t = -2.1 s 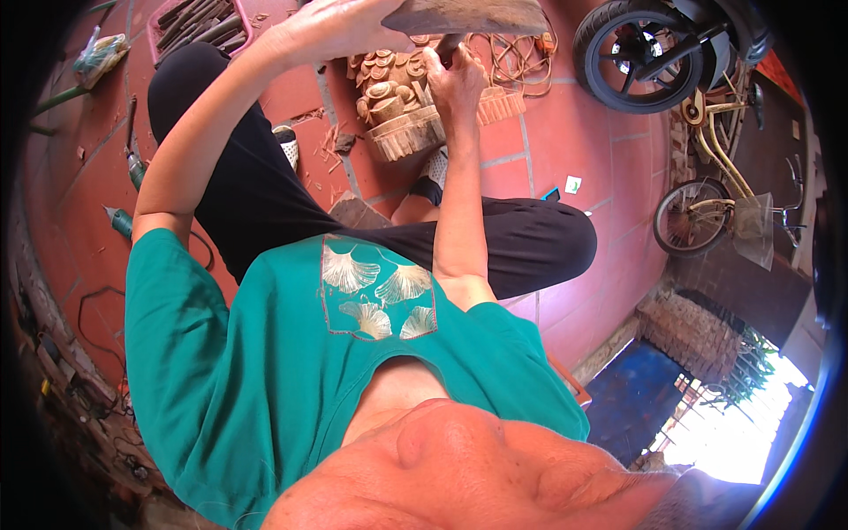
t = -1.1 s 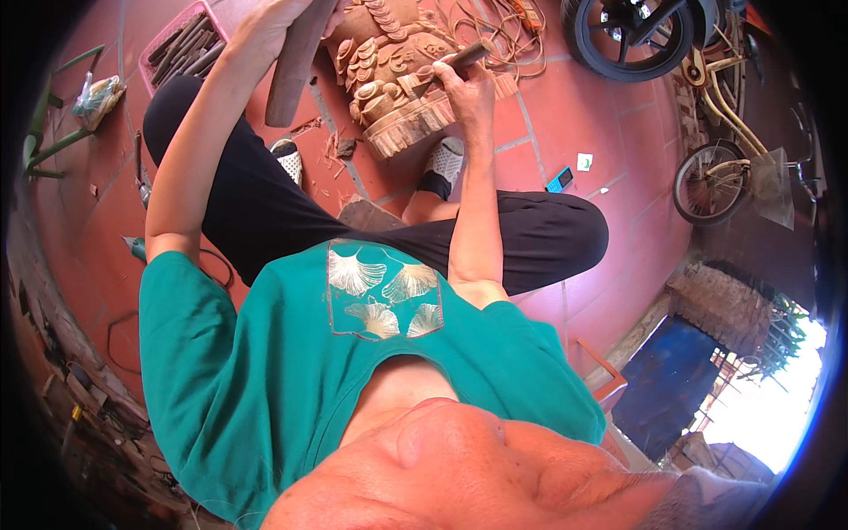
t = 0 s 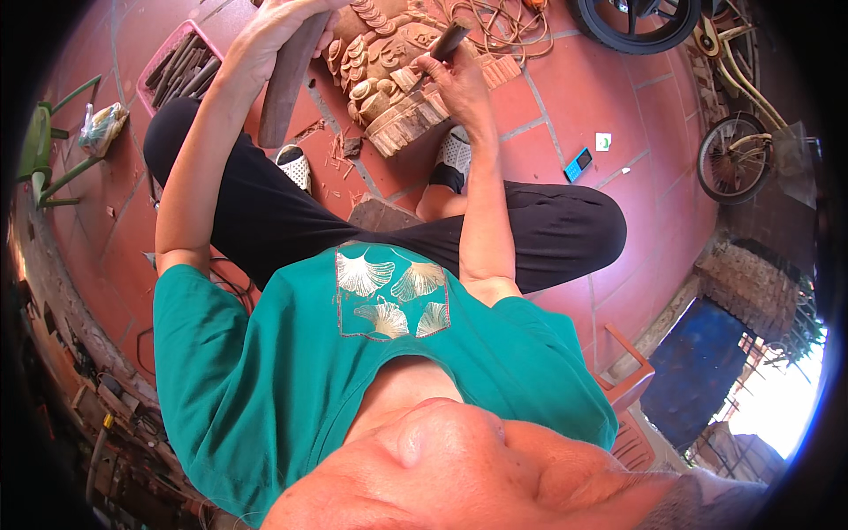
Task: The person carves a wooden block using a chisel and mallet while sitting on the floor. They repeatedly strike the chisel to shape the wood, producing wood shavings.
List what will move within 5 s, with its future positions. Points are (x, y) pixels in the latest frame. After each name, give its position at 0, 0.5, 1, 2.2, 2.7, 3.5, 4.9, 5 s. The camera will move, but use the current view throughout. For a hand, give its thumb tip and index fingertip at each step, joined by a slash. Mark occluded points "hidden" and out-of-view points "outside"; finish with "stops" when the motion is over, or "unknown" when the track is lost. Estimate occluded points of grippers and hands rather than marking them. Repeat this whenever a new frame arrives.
long wooden mallet: (303, 33) (311, 36) (340, 23) (320, 29) (325, 29) (324, 26) (298, 60) (286, 63)
dark-handled chisel: (436, 56) (429, 53) (421, 54) (407, 58) (405, 57) (417, 53) (416, 46) (411, 45)
left hand: outside outside (368, 47)/outside (356, 36)/outside (363, 54)/outside (361, 38)/outside (315, 79)/(302, 42) (309, 75)/(296, 41)
right hand: (418, 59)/(426, 55) (405, 64)/(418, 55) (400, 67)/(413, 53) (388, 73)/(402, 58) (388, 73)/(401, 60) (397, 67)/(406, 55) (396, 64)/(406, 52) (390, 63)/(401, 50)

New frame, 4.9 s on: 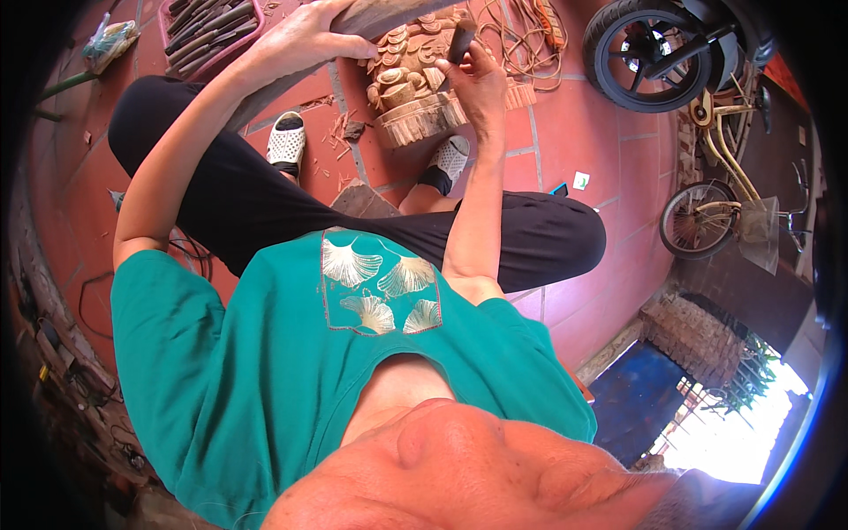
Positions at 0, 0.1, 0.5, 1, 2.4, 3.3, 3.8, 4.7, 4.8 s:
long wooden mallet: (351, 26) (341, 24) (315, 29) (329, 49) (317, 57) (318, 53) (322, 62) (323, 58) (327, 54)
dark-handled chisel: (456, 52) (453, 49) (408, 59) (404, 61) (405, 60) (393, 60) (384, 65) (483, 57) (490, 58)
left hand: (364, 49)/(358, 11) (363, 43)/(355, 8) (364, 25)/outside (361, 67)/(355, 44) (344, 67)/(339, 40) (346, 61)/(336, 43) (343, 71)/(336, 51) (360, 62)/(355, 49) (362, 61)/(358, 50)
right hand: (433, 62)/(444, 53) (430, 59)/(441, 50) (392, 75)/(406, 59) (392, 77)/(403, 60) (388, 77)/(398, 62) (378, 80)/(386, 60) (373, 86)/(381, 64) (460, 51)/(477, 57) (469, 51)/(483, 58)

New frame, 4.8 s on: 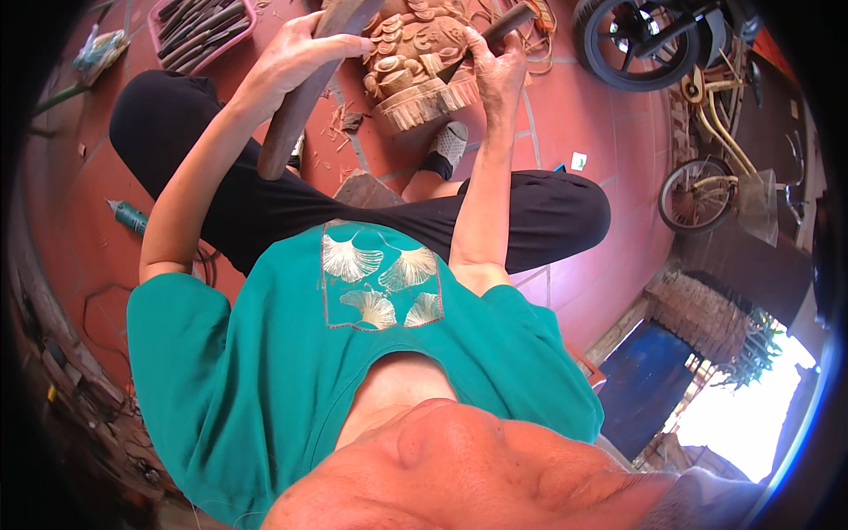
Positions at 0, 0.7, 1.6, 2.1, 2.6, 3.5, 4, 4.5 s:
long wooden mallet: (329, 37) (375, 25) (412, 28) (413, 38) (419, 36) (430, 6) outside (483, 22)
dark-handled chisel: (486, 38) (503, 57) (500, 88) (495, 86) (492, 82) (486, 71) stops
left hand: (365, 42)/(358, 34) (417, 4)/(402, 14) (464, 13)/(452, 13) (460, 32)/(437, 31) (460, 47)/(445, 34) (499, 30)/outside (538, 31)/outside (510, 39)/(540, 10)
right hand: (465, 32)/(479, 38) (490, 48)/(492, 53) (483, 80)/(499, 78) (478, 72)/(495, 72) (469, 74)/(490, 68) (463, 65)/(482, 67) stops

